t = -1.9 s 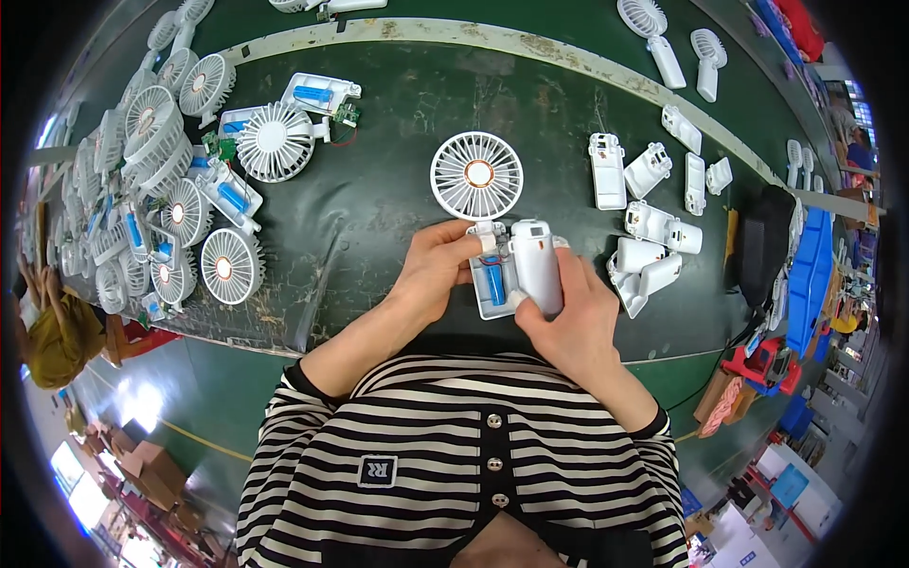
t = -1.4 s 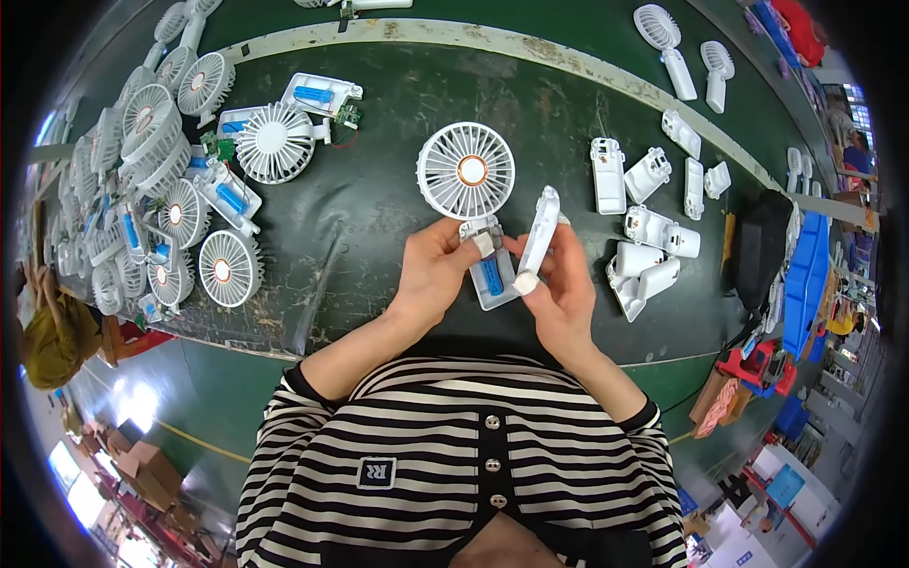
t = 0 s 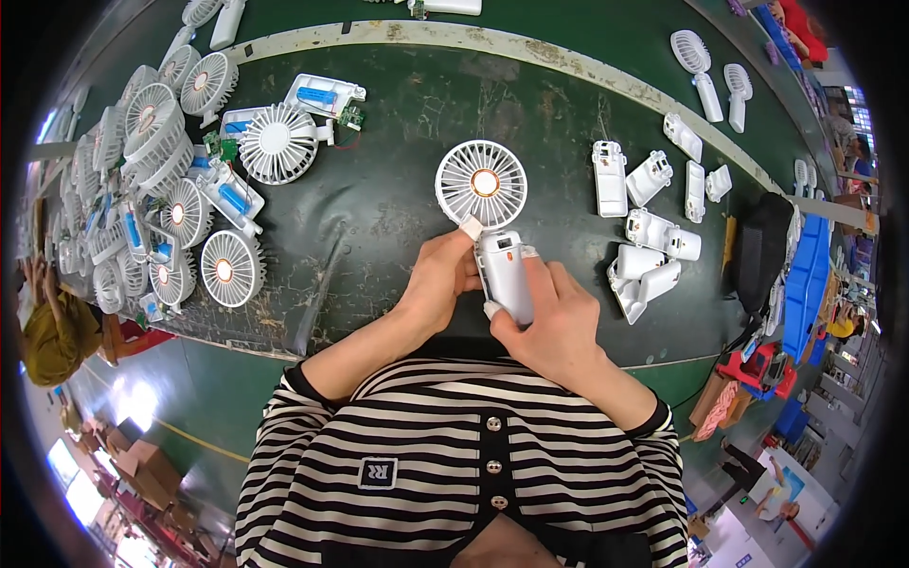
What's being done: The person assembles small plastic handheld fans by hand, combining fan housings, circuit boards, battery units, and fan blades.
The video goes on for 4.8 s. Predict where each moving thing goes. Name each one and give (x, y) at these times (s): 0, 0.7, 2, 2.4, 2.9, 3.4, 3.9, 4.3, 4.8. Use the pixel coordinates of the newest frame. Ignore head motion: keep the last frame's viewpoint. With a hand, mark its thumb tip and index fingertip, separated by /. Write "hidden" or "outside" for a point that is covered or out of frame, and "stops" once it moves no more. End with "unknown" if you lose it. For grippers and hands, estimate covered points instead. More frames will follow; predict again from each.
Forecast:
white handheld fan: (489, 220) (489, 219) (479, 217) (482, 221) (483, 223) (482, 216) (756, 30) (785, 125) (785, 125)
white handle cover: (508, 275) (505, 275) (514, 278) (528, 285) (533, 290) (536, 295) (722, 190) (784, 146) (784, 146)
round white fan head: hidden hidden hidden hidden hidden (555, 4) (555, 4) (568, 4) (590, 31)
white fan handle with blue battery: (454, 6) (454, 6) (454, 6) (454, 6) (454, 6) (454, 6) (454, 6) (454, 6) (468, 82)
left hand: (473, 222)/(496, 234) (500, 238)/(506, 240) (489, 237)/(496, 237) (490, 253)/(502, 236) (488, 255)/(500, 236) (498, 262)/(505, 230) (488, 262)/(501, 239) (488, 266)/(498, 246) (485, 275)/(493, 247)
right hand: (507, 307)/(530, 258) (494, 300)/(519, 260) (485, 315)/(518, 259) (491, 281)/(492, 269) (486, 285)/(485, 268) (496, 280)/(493, 257) (667, 65)/(685, 60) (545, 25)/outside (610, 35)/(574, 20)

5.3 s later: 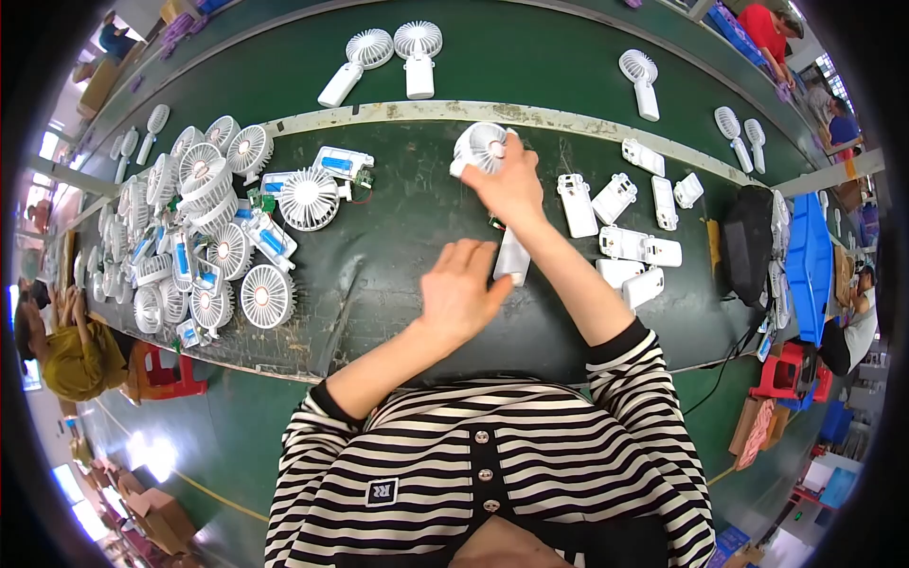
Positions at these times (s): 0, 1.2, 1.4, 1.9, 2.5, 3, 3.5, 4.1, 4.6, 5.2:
round white fan head: (483, 151) (509, 164) (510, 167) (513, 199) (506, 200) (487, 205) (478, 215) (487, 220) (475, 207) (474, 205)
white fan handle with blue battery: (513, 257) (463, 263) (466, 264) (465, 280) (466, 290) (466, 291) (460, 300) (463, 305) (473, 296) (483, 293)
left hand: (502, 277)/(494, 246) (471, 279)/(467, 246) (470, 273)/(451, 230) (463, 269)/(482, 254) (481, 277)/(481, 262) (477, 256)/(483, 254) (469, 257)/(479, 265) (466, 262)/(485, 271) (460, 249)/(479, 255) (465, 246)/(482, 255)
right hand: (466, 173)/(512, 136) (516, 181)/(515, 164) (523, 181)/(515, 169) (547, 205)/(512, 194) (525, 209)/(517, 193) (502, 214)/(499, 198) (508, 269)/(505, 258) (503, 278)/(498, 267) (507, 272)/(501, 261) (509, 261)/(503, 252)

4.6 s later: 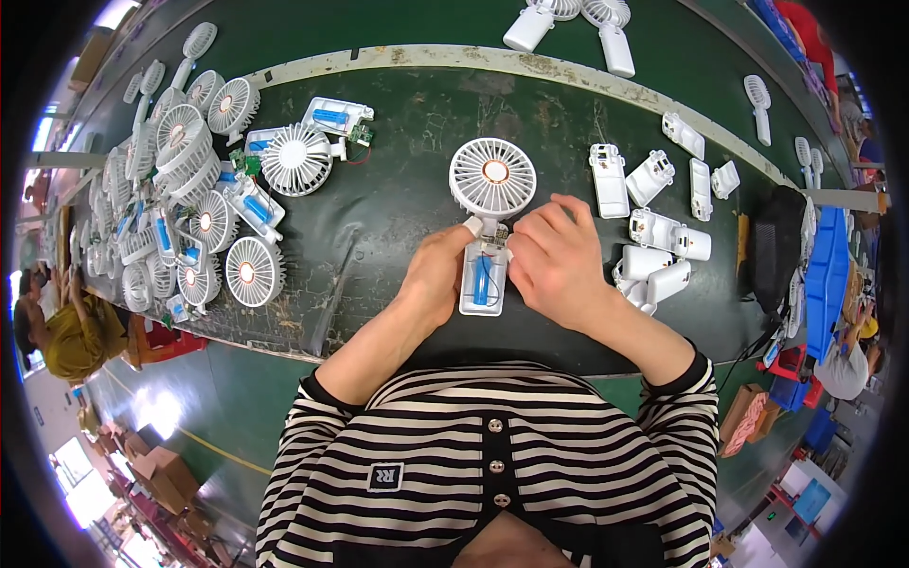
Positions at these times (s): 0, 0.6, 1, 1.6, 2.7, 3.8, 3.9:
left hand: (471, 222)/(492, 230) (477, 220)/(496, 230) (481, 222)/(500, 234) (481, 225)/(495, 234) (495, 246)/(503, 245) stops

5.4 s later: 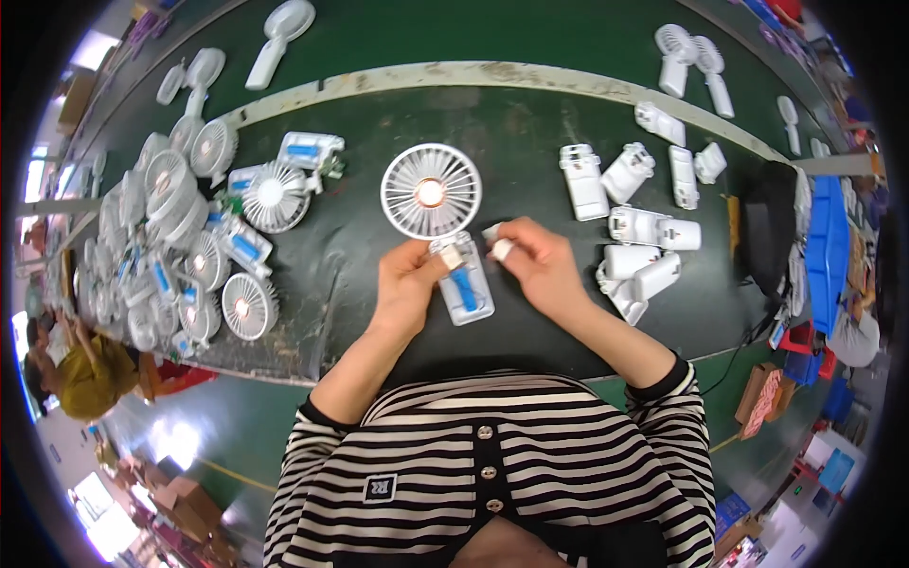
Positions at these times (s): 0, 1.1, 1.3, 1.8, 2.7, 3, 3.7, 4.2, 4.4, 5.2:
round white fan head: (432, 190) (427, 213) (429, 213) (423, 213) (422, 209) (418, 208) (421, 204) (420, 207) (416, 208) outside
white fan handle with blue battery: (463, 281) (469, 295) (471, 295) (460, 299) (463, 294) (467, 291) (471, 292) (471, 293) (468, 293) (593, 26)
white handle cover: (584, 182) (530, 224) (531, 227) (484, 288) (473, 290) (473, 287) (474, 290) (473, 291) (470, 291) (593, 27)
left hand: (451, 254)/(458, 242) (462, 263)/(472, 258) (466, 265)/(476, 258) (441, 244)/(468, 249) (462, 249)/(476, 255) (454, 249)/(469, 252) (456, 254)/(471, 248) (468, 272)/(474, 254) (468, 274)/(472, 249) (314, 221)/(276, 164)
right hand: (500, 246)/(494, 237) (534, 264)/(546, 224) (537, 258)/(548, 216) (494, 323)/(500, 273) (477, 320)/(487, 275) (476, 324)/(504, 290) (467, 301)/(470, 291) (467, 299)/(462, 281) (465, 297)/(458, 278) (589, 43)/(603, 33)

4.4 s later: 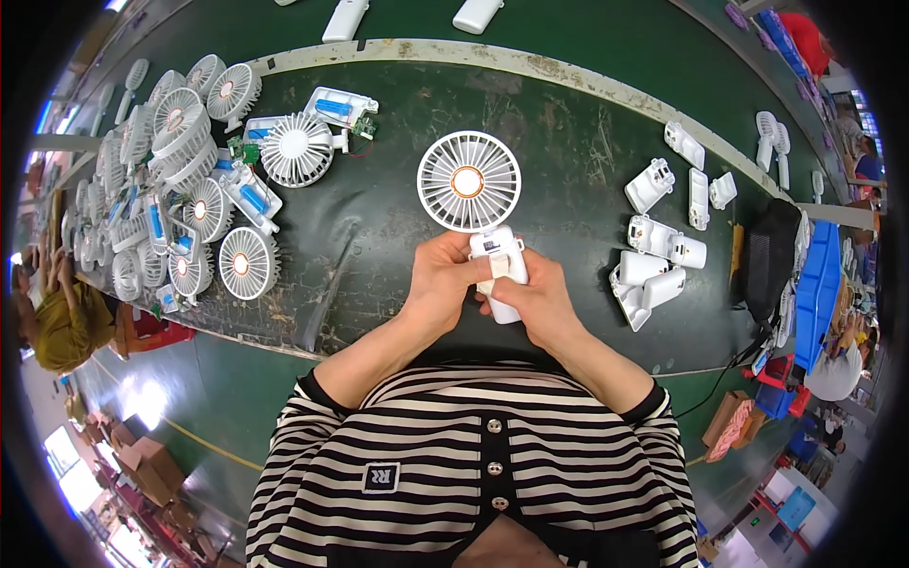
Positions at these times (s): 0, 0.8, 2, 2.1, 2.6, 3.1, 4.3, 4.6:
round white fan head: (469, 182) (631, 15) (681, 35) stops
white fan handle with blue battery: (501, 277) (642, 46) (760, 140) stops
white handle cover: (501, 275) (642, 46) (760, 140) stops
round white fan head: hidden outside outside (380, 6) (445, 119) (467, 107) (542, 149) (532, 176)
white fan handle with blue battery: hidden outside outside (354, 2) (458, 232) (449, 229) (478, 255) (461, 267)
left hand: (497, 259)/(504, 235) (340, 180)/(311, 113) outside (354, 15)/outside (441, 262)/(463, 241) (410, 249)/(394, 221) (451, 216)/(465, 215) (480, 244)/(475, 222)
right hand: (489, 282)/(482, 261) (634, 60)/(650, 54) (523, 257)/(524, 233) (523, 248)/(526, 225) (505, 132)/(518, 105) (452, 134)/(483, 85) (602, 160)/(529, 135) (573, 196)/(543, 163)

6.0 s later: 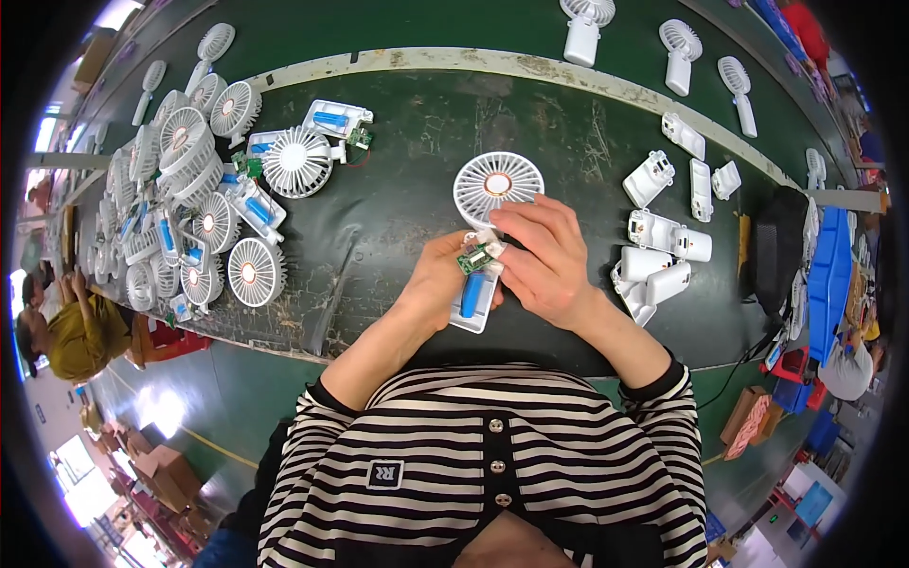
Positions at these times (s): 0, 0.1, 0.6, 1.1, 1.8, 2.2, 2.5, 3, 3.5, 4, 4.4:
round white fan head: (498, 189) (502, 194) (494, 184) (487, 183) (471, 164) (474, 167) (480, 175) (476, 177) (476, 179) stops
white fan handle with blue battery: (474, 291) (475, 293) (481, 283) (492, 284) (494, 269) (496, 272) (500, 274) (495, 277) stops
left hand: (478, 237)/(496, 247) (480, 242)/(499, 251) (472, 227)/(497, 236) (471, 226)/(496, 231) (468, 220)/(494, 218) (472, 222)/(498, 219) (473, 220)/(495, 230) (471, 222)/(491, 231) (469, 224)/(487, 236) (485, 240)/(500, 241) (488, 247)/(500, 246)
right hand: (507, 263)/(507, 247) (508, 266)/(509, 250) (517, 265)/(517, 253) (531, 252)/(521, 238) (520, 256)/(518, 240) (520, 255)/(520, 244) (525, 242)/(520, 230) (527, 243)/(514, 231) (521, 247)/(511, 234) (516, 262)/(509, 247) (515, 261)/(510, 249)

